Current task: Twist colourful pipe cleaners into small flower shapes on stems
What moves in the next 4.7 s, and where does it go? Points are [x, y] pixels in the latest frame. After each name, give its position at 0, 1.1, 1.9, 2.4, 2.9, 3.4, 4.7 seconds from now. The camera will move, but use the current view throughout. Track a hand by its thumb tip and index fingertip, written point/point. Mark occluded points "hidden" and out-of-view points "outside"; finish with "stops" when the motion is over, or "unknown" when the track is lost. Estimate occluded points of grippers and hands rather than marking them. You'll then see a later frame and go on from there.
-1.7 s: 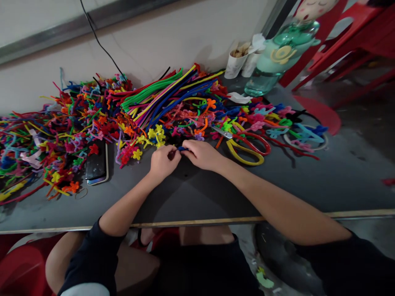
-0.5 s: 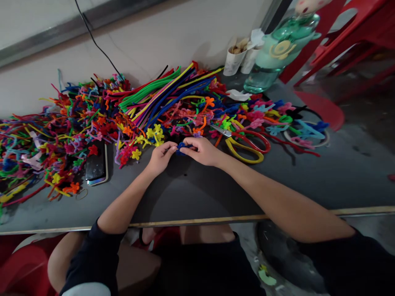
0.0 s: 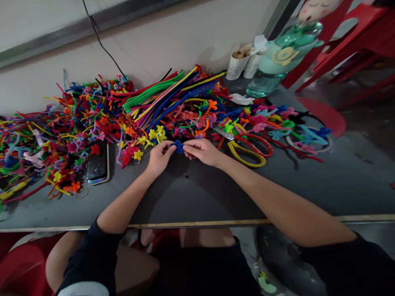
blue pipe-cleaner flower: [178, 146] [183, 164] [172, 146] [177, 144] [175, 147] [176, 147] [177, 150]
left hand: [175, 146]/[175, 147] [171, 140]/[204, 164] [159, 136]/[184, 131] [179, 146]/[180, 143] [179, 147]/[178, 149] [179, 147]/[179, 152] [181, 149]/[181, 153]
right hand: [181, 148]/[186, 155] [180, 159]/[181, 162] [178, 147]/[179, 136] [180, 146]/[179, 147] [182, 148]/[179, 146] [182, 147]/[180, 148] [181, 150]/[179, 150]

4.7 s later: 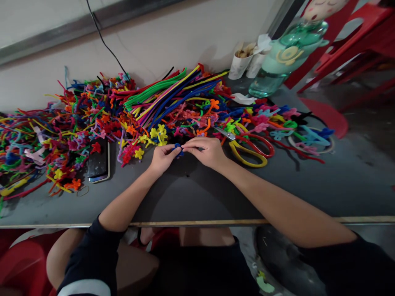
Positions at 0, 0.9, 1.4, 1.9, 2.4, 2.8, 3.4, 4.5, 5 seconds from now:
green cartoon-head water bottle: [286, 53] [286, 53] [276, 52] [270, 50] stops
left hand: [183, 147]/[183, 152] [181, 145]/[180, 151] [182, 146]/[181, 150] [181, 145]/[182, 147] [180, 146]/[178, 144] [181, 146]/[181, 146] [183, 151]/[183, 155] [180, 144]/[180, 144] [180, 146]/[180, 149]
right hand: [183, 149]/[181, 149] [206, 120]/[210, 116] unknown

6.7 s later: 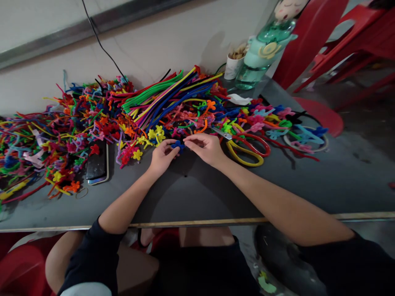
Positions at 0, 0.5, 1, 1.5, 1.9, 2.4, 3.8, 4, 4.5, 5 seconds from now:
left hand: [179, 148]/[177, 143] [177, 147]/[178, 147] [179, 148]/[180, 146] [178, 149]/[179, 150] [178, 148]/[179, 150] [179, 148]/[180, 151] [180, 150]/[184, 147] [179, 149]/[184, 147] [181, 149]/[180, 146] [182, 149]/[181, 149]
right hand: [185, 142]/[183, 142] [182, 147]/[180, 144] [181, 149]/[179, 149] [182, 151]/[178, 152] [182, 149]/[179, 149] [182, 149]/[180, 151] [184, 150]/[184, 152] [184, 149]/[185, 152] [184, 149]/[185, 151] [185, 148]/[187, 154]

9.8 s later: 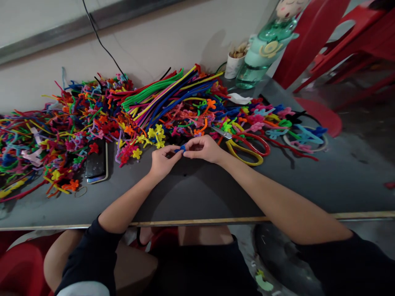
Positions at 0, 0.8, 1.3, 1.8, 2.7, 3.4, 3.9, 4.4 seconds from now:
right hand: [182, 156]/[184, 153] [183, 150]/[178, 151] [181, 148]/[182, 149] [181, 148]/[181, 145] [182, 148]/[184, 149] [182, 157]/[185, 154] [184, 151]/[183, 151] [183, 152]/[183, 149]

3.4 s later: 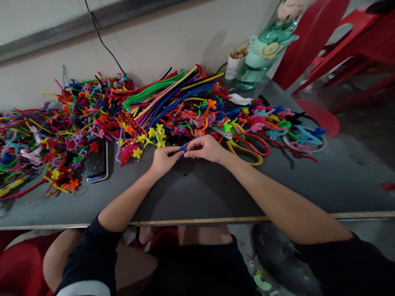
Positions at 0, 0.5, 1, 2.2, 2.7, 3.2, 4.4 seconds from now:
left hand: [183, 152]/[184, 150] [183, 150]/[183, 148] [183, 150]/[182, 149] [184, 147]/[182, 150] [180, 145]/[177, 144] [184, 150]/[180, 150] [181, 149]/[181, 147]
right hand: [183, 157]/[186, 154] [185, 151]/[184, 151] [184, 152]/[183, 149] [191, 142]/[184, 143] [182, 149]/[182, 146] [183, 150]/[180, 146] [183, 153]/[184, 150]

